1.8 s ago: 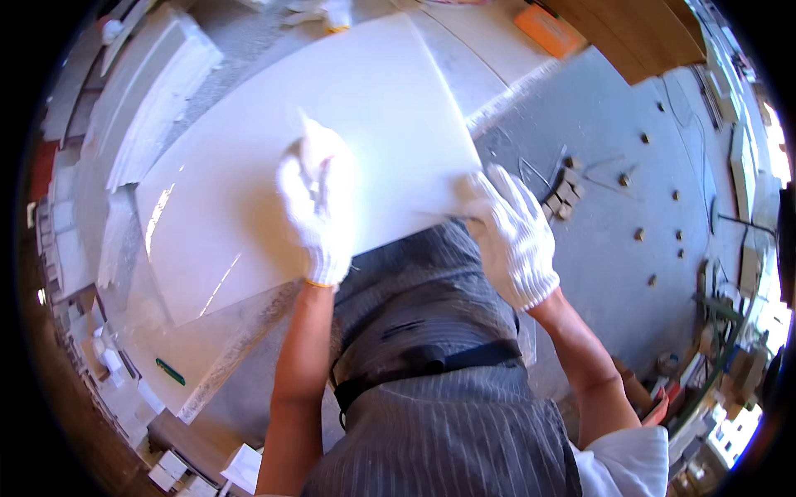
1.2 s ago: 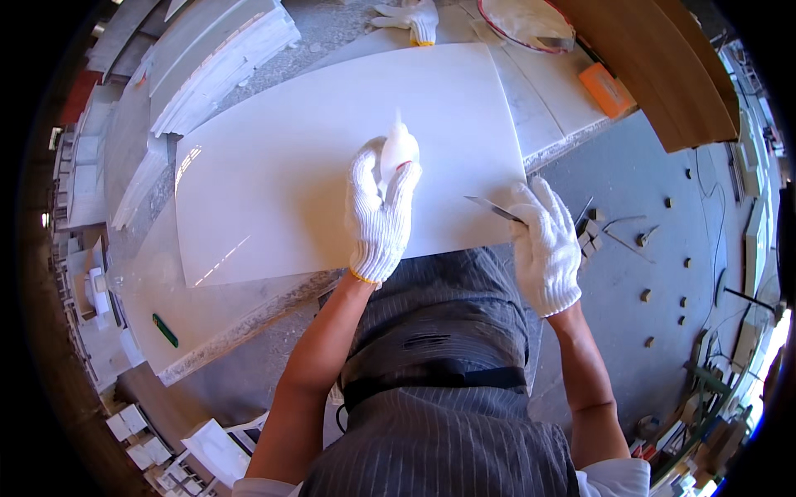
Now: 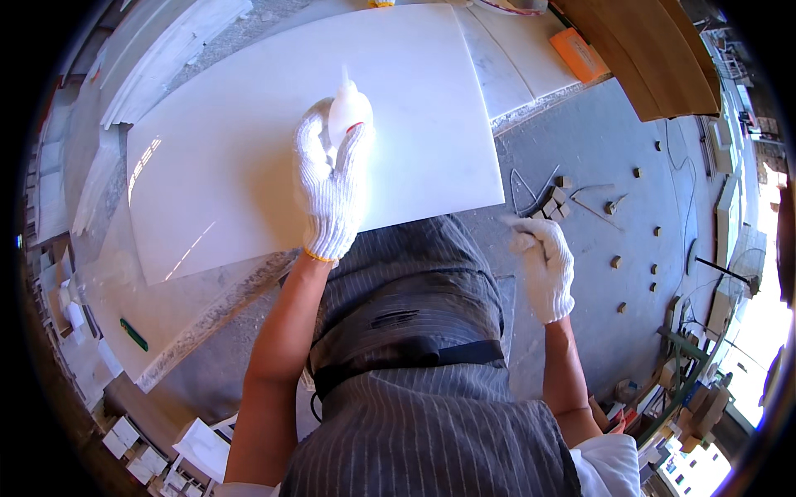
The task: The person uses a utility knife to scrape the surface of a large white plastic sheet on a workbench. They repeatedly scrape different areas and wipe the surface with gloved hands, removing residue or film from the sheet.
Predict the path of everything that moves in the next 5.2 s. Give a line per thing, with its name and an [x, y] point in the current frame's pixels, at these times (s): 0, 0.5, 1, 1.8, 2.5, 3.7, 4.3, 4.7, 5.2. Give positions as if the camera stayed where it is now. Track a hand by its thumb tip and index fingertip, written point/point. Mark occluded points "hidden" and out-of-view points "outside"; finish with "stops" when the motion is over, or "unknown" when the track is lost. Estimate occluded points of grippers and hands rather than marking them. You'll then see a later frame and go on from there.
white squeeze glue bottle with red label: [350, 114] [344, 113] [343, 114] [344, 115] [337, 128] [339, 132] [335, 129] [338, 129] [346, 141]
long steel scraper blade: [512, 222] [486, 152] [478, 168] [459, 160] [469, 277] [461, 218] [422, 309] [394, 314] [551, 75]
left hand: [363, 126]/[333, 105] [359, 126]/[329, 100] [356, 127]/[326, 101] [359, 125]/[329, 97] [346, 138]/[321, 110] [355, 143]/[329, 110] [352, 141]/[321, 115] [352, 140]/[325, 113] [363, 148]/[334, 123]
right hand: [522, 240]/[519, 225] [514, 179]/[508, 159] [508, 192]/[502, 171] [504, 171]/[484, 157] [491, 290]/[472, 263] [468, 262]/[473, 254] [444, 306]/[436, 295] [432, 315]/[422, 308] [580, 118]/[570, 94]

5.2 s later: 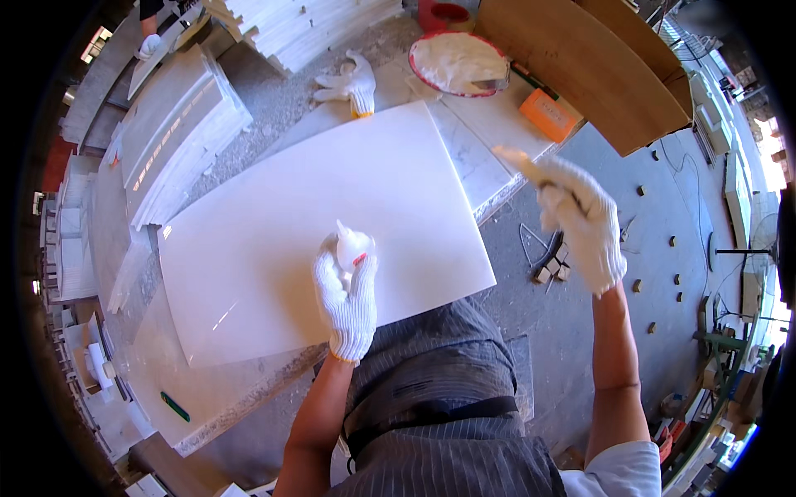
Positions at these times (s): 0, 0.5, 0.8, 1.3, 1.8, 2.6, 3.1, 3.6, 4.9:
white squeeze glue bottle with red label: [354, 250] [359, 247] [358, 247] [358, 247] [356, 243] [346, 236] [346, 240] [336, 241] [348, 250]
long steel scraper blade: [519, 160] [517, 72] [510, 73] [506, 75] [538, 82] [493, 267] [480, 262] [472, 273] [502, 80]
left hand: [370, 255]/[342, 234] [373, 256]/[343, 234] [372, 258]/[341, 236] [372, 258]/[341, 235] [371, 253]/[342, 230] [362, 245]/[333, 224] [365, 246]/[336, 225] [351, 244]/[327, 227] [364, 254]/[349, 241]
right hand: [550, 194]/[539, 173] [540, 78]/[539, 71] [531, 78]/[530, 69] [527, 79]/[518, 77] [565, 95]/[556, 89] [515, 282]/[512, 268] [502, 283]/[502, 268] [489, 310]/[470, 299] [512, 90]/[506, 84]

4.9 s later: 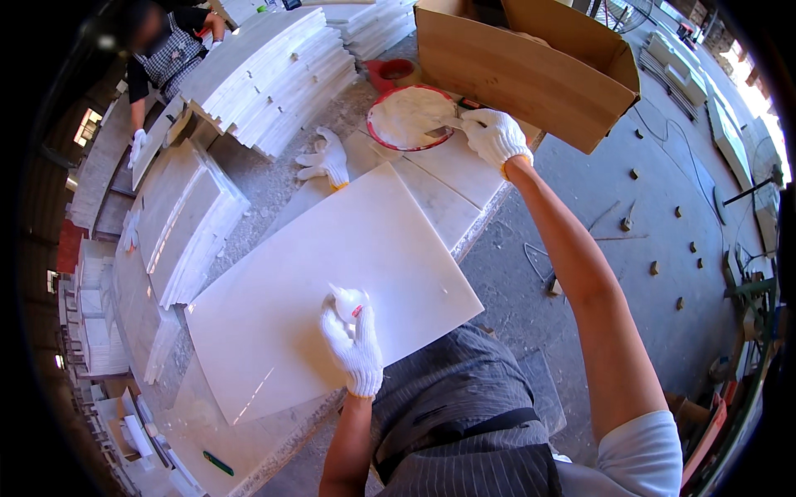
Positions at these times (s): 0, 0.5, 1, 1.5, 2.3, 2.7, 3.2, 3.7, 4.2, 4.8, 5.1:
long steel scraper blade: [453, 123] [461, 120] [465, 113] [485, 128] [470, 283] [491, 276] [466, 292] [457, 284] [452, 284] [456, 289] [460, 283]
left hand: [364, 305]/[349, 297] [367, 304]/[350, 293] [369, 305]/[341, 294] [371, 304]/[340, 287] [367, 293]/[341, 280] [370, 297]/[341, 282] [370, 296]/[338, 282] [370, 296]/[336, 282] [369, 297]/[339, 281] stops
right hand: [464, 129]/[458, 125] [471, 123]/[463, 126] [473, 123]/[466, 126] [509, 133]/[501, 131] [492, 293]/[487, 278] [505, 292]/[500, 271] [488, 304]/[481, 284] [477, 297]/[469, 278] [477, 299]/[464, 276] [484, 307]/[466, 285] [486, 300]/[471, 275]

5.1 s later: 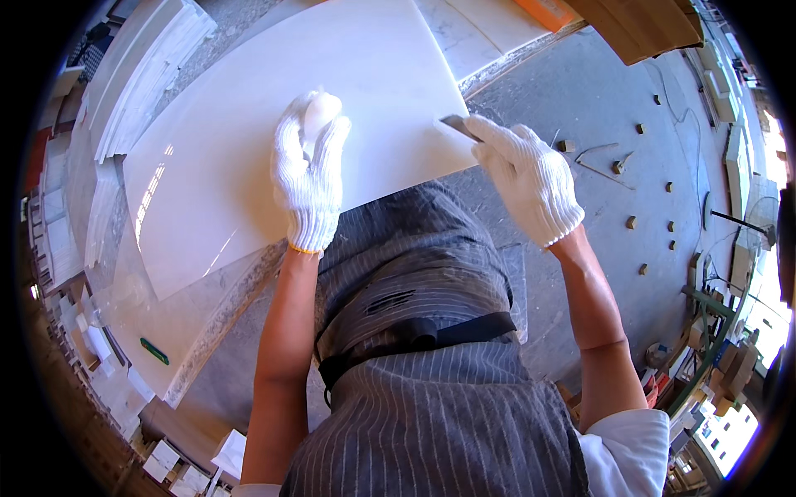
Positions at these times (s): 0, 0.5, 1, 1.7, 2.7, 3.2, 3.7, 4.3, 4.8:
white squeeze glue bottle with red label: [321, 116] [340, 114] [389, 118] [401, 120] [403, 120] [398, 120] [342, 125] [167, 324] [166, 323]
long steel scraper blade: [461, 127] [477, 144] [503, 150] [506, 146] [503, 148] [502, 145] [517, 122] [448, 98] [441, 109]
left hand: [337, 122]/[309, 96] [345, 125]/[329, 94] [373, 124]/[381, 90] [379, 123]/[394, 94] [379, 126]/[397, 96] [380, 127]/[392, 97] [347, 139]/[326, 111] [169, 316]/[167, 314] [182, 329]/[168, 340]
right hand: [490, 158]/[478, 120] [502, 173]/[494, 144] [514, 180]/[512, 157] [514, 176]/[516, 153] [512, 178]/[514, 155] [515, 177]/[514, 154] [531, 155]/[530, 126] [467, 128]/[465, 95] [458, 133]/[450, 91]

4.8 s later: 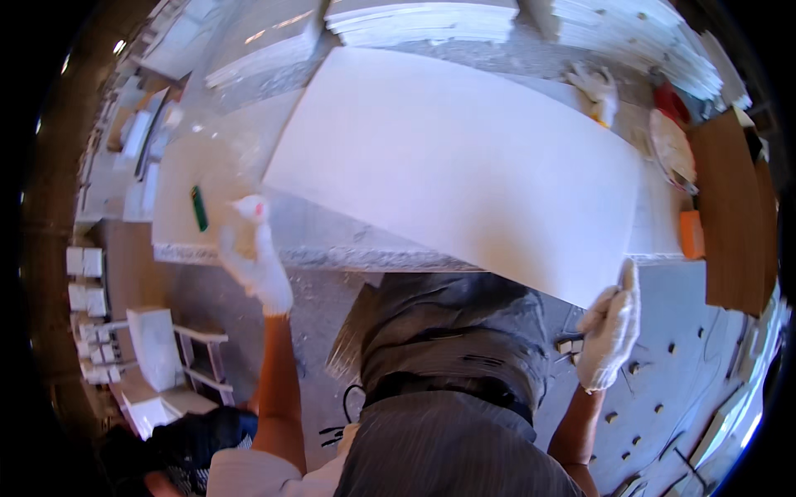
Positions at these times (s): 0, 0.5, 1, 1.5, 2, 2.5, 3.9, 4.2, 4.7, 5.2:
long steel scraper blade: [626, 268] [694, 319] [676, 344] [642, 282] [639, 281] [606, 253] [585, 254] [593, 249] [590, 256] [592, 246]
left hand: [261, 229]/[237, 223] [559, 294]/[577, 234] [605, 256]/[621, 205] [577, 293]/[605, 249] [581, 250]/[597, 200] [570, 368]/[573, 351] [562, 291]/[562, 303] stops
right hand: [631, 292]/[632, 259] [677, 341]/[666, 314] [665, 348]/[652, 332] [643, 312]/[642, 297] [640, 310]/[640, 294] [617, 282]/[618, 262] [602, 285]/[601, 259] [615, 275]/[609, 254] [612, 282]/[606, 259] [615, 269]/[607, 250]

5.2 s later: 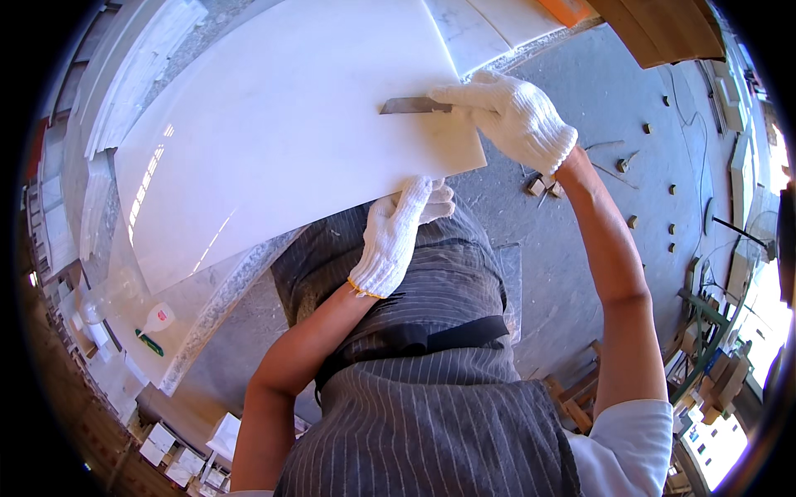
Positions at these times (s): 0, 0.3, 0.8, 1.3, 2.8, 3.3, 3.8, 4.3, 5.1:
long steel scraper blade: [415, 106] [416, 106] [424, 171] [456, 218] [336, 181] [335, 179] [334, 190] [334, 187] [335, 197]
second steel scraper blade: hidden hidden hidden hidden outside [357, 142] [348, 158] [338, 177] [356, 164]
left hand: [420, 177]/[438, 181] [420, 178]/[437, 181] [423, 214]/[435, 213] [439, 272]/[446, 255] [339, 230]/[347, 210] [329, 217]/[341, 209] [331, 217]/[340, 219] [330, 222]/[336, 220] [329, 228]/[335, 228]
right hand: [470, 108]/[440, 95] [473, 108]/[440, 94] [486, 168]/[457, 151] [493, 238]/[475, 209] outside [400, 146]/[387, 115] [374, 200]/[361, 173] [368, 215]/[353, 185] [391, 187]/[380, 154]

